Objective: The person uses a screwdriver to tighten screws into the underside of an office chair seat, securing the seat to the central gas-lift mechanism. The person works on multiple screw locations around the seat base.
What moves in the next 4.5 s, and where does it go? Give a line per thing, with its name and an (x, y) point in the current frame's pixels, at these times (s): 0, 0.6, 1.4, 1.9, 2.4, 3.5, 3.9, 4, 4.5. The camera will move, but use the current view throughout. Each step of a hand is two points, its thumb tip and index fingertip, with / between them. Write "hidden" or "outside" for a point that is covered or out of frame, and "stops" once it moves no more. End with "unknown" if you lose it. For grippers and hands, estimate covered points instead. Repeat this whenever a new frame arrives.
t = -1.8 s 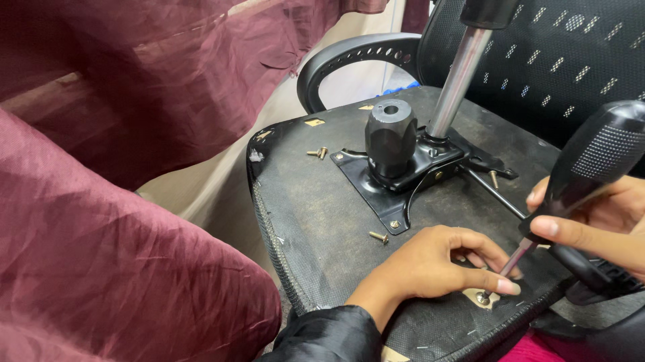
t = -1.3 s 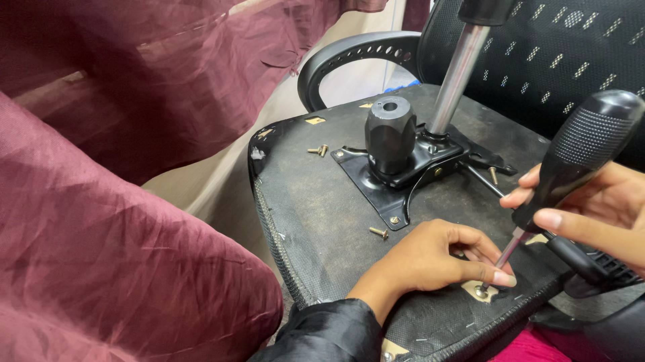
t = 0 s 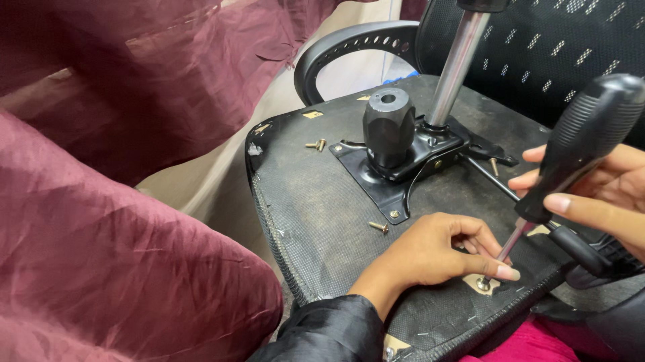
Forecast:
black-handled screwdriver: (560, 171) (571, 179) (557, 168) (565, 169) (566, 168) (567, 165) (559, 165) stops
right hand: (554, 201)/(534, 160) (546, 211)/(546, 172) (543, 210)/(538, 172) (552, 194)/(546, 173) (563, 188)/(549, 139) (547, 198)/(544, 168) (547, 199)/(537, 166) stops

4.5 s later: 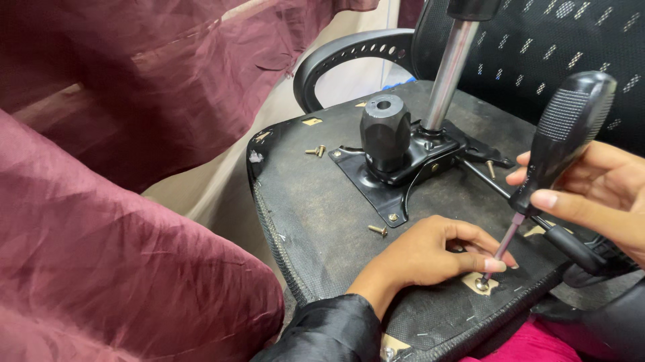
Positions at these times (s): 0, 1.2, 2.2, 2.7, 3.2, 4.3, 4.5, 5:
black-handled screwdriver: (548, 166) (553, 162) (549, 164) (549, 165) (551, 165) (549, 162) (559, 170) (562, 169)
left hand: (496, 268)/(505, 262) (508, 253)/(506, 258) (504, 271)/(491, 262) (503, 270)/(509, 261) (502, 272)/(502, 263) (502, 265)/(500, 259) (504, 270)/(501, 263) (508, 274)/(493, 265)
right hand: (543, 200)/(530, 162) (537, 192)/(524, 166) (531, 210)/(520, 172) (545, 203)/(526, 173) (535, 203)/(527, 167) (536, 197)/(533, 171) (541, 204)/(523, 169) (537, 208)/(528, 178)

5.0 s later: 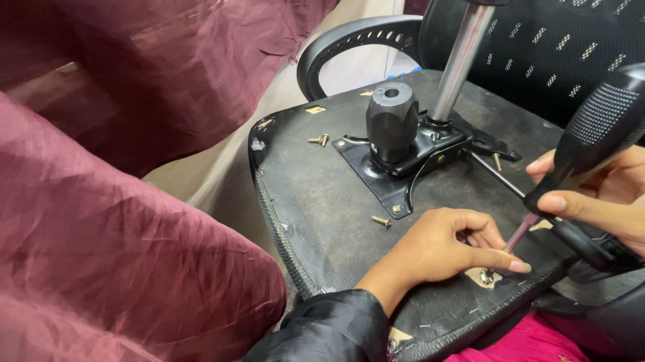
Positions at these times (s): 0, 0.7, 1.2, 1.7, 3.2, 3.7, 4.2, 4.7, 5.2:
black-handled screwdriver: (574, 163) (583, 165) (578, 168) (567, 164) (558, 164) (557, 162) (576, 181) (567, 172) (578, 180)
left hand: (515, 269)/(499, 260) (508, 265)/(517, 253) (510, 270)/(511, 258) (515, 276)/(494, 262) (505, 267)/(509, 263) (506, 268)/(503, 262) (508, 272)/(491, 265) (511, 271)/(514, 261) (510, 267)/(508, 261)
right hand: (546, 203)/(537, 172) (567, 194)/(538, 159) (553, 200)/(529, 164) (560, 188)/(542, 163) (552, 202)/(536, 172) (541, 202)/(526, 169) (541, 218)/(541, 189) (559, 203)/(534, 167) (543, 206)/(538, 179)

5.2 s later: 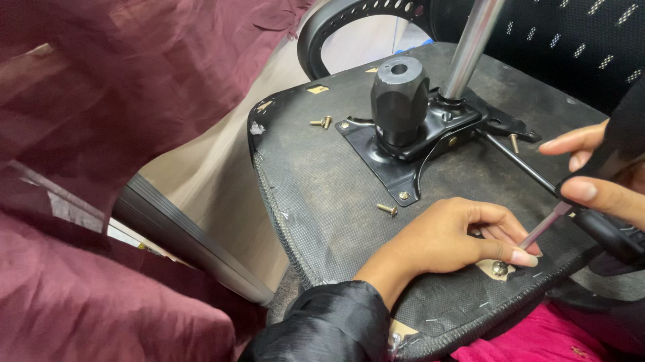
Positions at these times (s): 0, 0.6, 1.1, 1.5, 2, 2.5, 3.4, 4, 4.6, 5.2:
black-handled screwdriver: (609, 164) (599, 157) (600, 151) (602, 154) (600, 153) (608, 153) (602, 151) (593, 144) (596, 156) (594, 146)
left hand: (526, 261)/(524, 253) (527, 268)/(511, 255) (525, 257)/(531, 251) (531, 262)/(520, 256) (530, 269)/(509, 253) (525, 257)/(524, 253) (526, 261)/(528, 250) (521, 250)/(523, 247) (534, 262)/(509, 256) (529, 256)/(536, 252)
right hand: (565, 191)/(560, 161) (579, 185)/(566, 145) (575, 179)/(577, 143) (573, 191)/(559, 149) (580, 188)/(554, 143) (570, 186)/(555, 147) (577, 190)/(574, 142) (570, 182)/(571, 139) (583, 193)/(562, 159) (589, 184)/(561, 124)

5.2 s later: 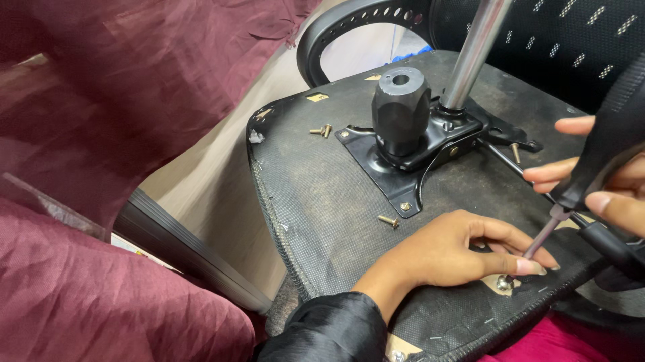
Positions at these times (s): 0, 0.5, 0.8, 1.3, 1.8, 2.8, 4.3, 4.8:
black-handled screwdriver: (599, 159) (616, 180) (595, 161) (608, 168) (603, 165) (613, 169) (604, 166) (614, 172)
left hand: (535, 272)/(541, 267) (536, 276)/(531, 268) (537, 277)/(520, 271) (537, 282)/(516, 269) (526, 264)/(534, 263) (538, 281)/(536, 267) (535, 270)/(526, 266) (539, 277)/(513, 271)
right hand: (592, 196)/(564, 135) (570, 206)/(580, 167) (574, 197)/(573, 139) (577, 190)/(586, 162) (587, 183)/(573, 128) (609, 207)/(567, 151) (576, 195)/(573, 168) (591, 184)/(590, 171)

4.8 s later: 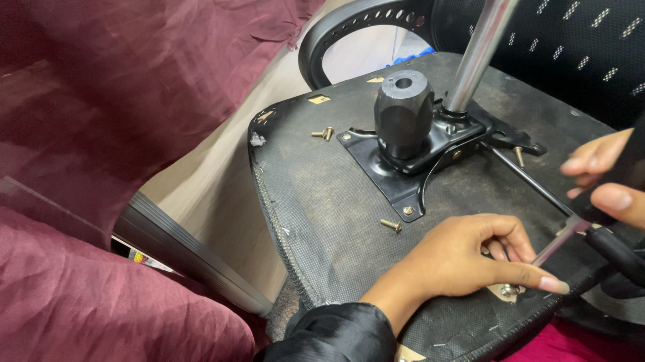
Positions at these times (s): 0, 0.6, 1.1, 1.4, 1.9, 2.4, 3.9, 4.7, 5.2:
black-handled screwdriver: (622, 176) (626, 178) (618, 171) (615, 172) (608, 165) (604, 164) (625, 180) (610, 168) (601, 167)
left hand: (546, 284)/(519, 276) (540, 282)/(547, 274) (540, 284)/(535, 274) (540, 287)/(528, 278) (541, 290)/(511, 278) (544, 271)/(545, 267) (551, 288)/(525, 277) (542, 284)/(539, 277) (543, 285)/(534, 278)
right hand: (598, 188)/(596, 174) (614, 179)/(598, 125) (589, 192)/(573, 168) (590, 194)/(577, 162) (609, 188)/(582, 165) (582, 202)/(573, 162) (585, 203)/(587, 177) (599, 204)/(572, 164) (584, 214)/(582, 170)

